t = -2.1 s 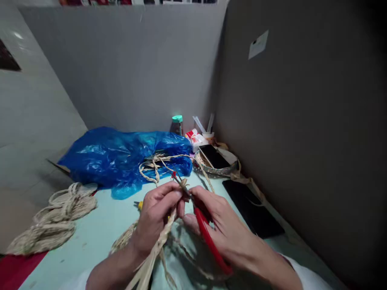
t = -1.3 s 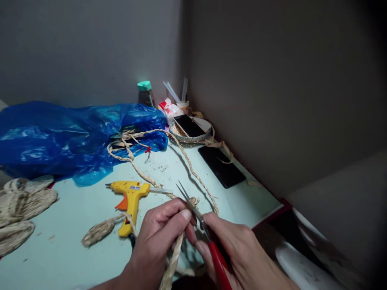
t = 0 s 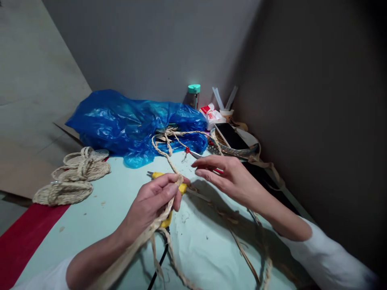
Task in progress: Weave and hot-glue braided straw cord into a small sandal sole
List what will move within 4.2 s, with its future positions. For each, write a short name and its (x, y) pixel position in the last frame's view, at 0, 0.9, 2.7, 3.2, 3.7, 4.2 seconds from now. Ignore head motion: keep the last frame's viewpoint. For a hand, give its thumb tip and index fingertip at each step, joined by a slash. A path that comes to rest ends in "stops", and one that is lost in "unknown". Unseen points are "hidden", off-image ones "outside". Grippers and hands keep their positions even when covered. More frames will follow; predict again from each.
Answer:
short straw braid with loose ends: (156, 223) (113, 190) (122, 225) (116, 217) (113, 222) (102, 223)
long braided straw cord: (172, 165) (172, 165) (196, 192) (198, 192) (182, 176) (184, 180)
left hand: (181, 181)/(184, 183) (138, 159)/(142, 162) (143, 204)/(140, 204) (136, 191)/(135, 190) (137, 191)/(137, 196) (128, 187)/(128, 195)
right hand: (197, 170)/(193, 169) (222, 260)/(214, 272) (248, 207)/(242, 208) (238, 199)/(234, 201) (217, 173)/(210, 176) (164, 211)/(161, 211)

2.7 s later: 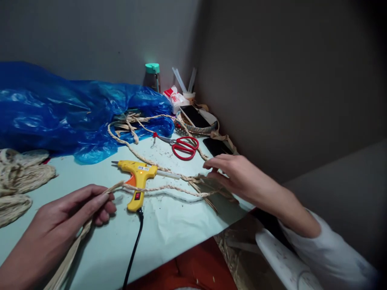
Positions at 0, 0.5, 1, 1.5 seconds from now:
short straw braid with loose ends: (86, 226) (76, 221) (71, 225) (53, 232)
long braided straw cord: (166, 170) (169, 170) (151, 160) (152, 162)
left hand: (109, 196)/(108, 199) (98, 186)/(98, 187) (97, 185)/(100, 191) (83, 182)/(86, 192)
right hand: (211, 171)/(207, 174) (204, 168)/(201, 171) (184, 151)/(179, 155) (136, 196)/(133, 197)

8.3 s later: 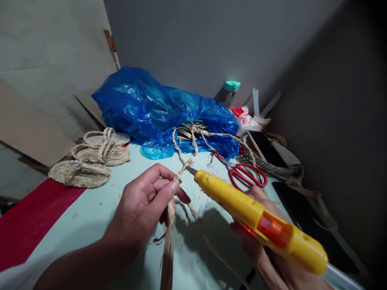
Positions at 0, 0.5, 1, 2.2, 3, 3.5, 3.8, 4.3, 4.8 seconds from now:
yellow hot glue gun: hidden (248, 233) (260, 213) (251, 191) (244, 211) (235, 195) (230, 197) (239, 196) (238, 196)
short straw braid with loose ends: (171, 211) (171, 212) (170, 213) (174, 233) (178, 235) (188, 247) (190, 246) (204, 247) (202, 232)
left hand: (182, 179)/(177, 189) (181, 179)/(176, 187) (184, 179)/(179, 188) (197, 195)/(191, 200) (197, 200)/(190, 198) (202, 208)/(195, 220) (203, 208)/(198, 219) (214, 220)/(203, 217) (208, 230)/(200, 218)

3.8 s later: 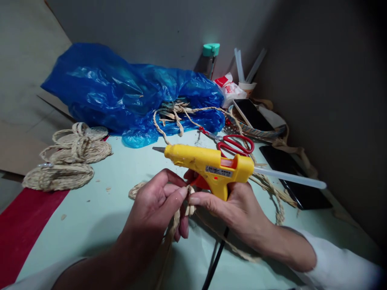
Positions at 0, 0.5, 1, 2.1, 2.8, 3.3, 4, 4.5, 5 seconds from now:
yellow hot glue gun: (210, 167) (219, 164) (218, 164) (214, 167) (219, 158) (228, 146) (223, 154) (217, 168) (248, 154)
short straw braid with loose ends: (176, 220) (188, 218) (188, 205) (184, 202) (185, 217) (191, 205) (189, 212) (177, 213) (190, 205)
left hand: (187, 184)/(186, 194) (198, 192)/(189, 192) (197, 203)/(187, 193) (193, 195)/(188, 195) (194, 188)/(193, 188) (176, 169)/(173, 163) (201, 186)/(197, 177) (199, 188)/(189, 175) (206, 181)/(202, 167)
right hand: (185, 199)/(188, 191) (191, 193)/(196, 194) (191, 194)/(198, 183) (189, 192)/(190, 188) (195, 181)/(202, 186) (205, 164)/(213, 165) (199, 186)/(210, 185) (198, 194)/(191, 183) (210, 169)/(211, 169)

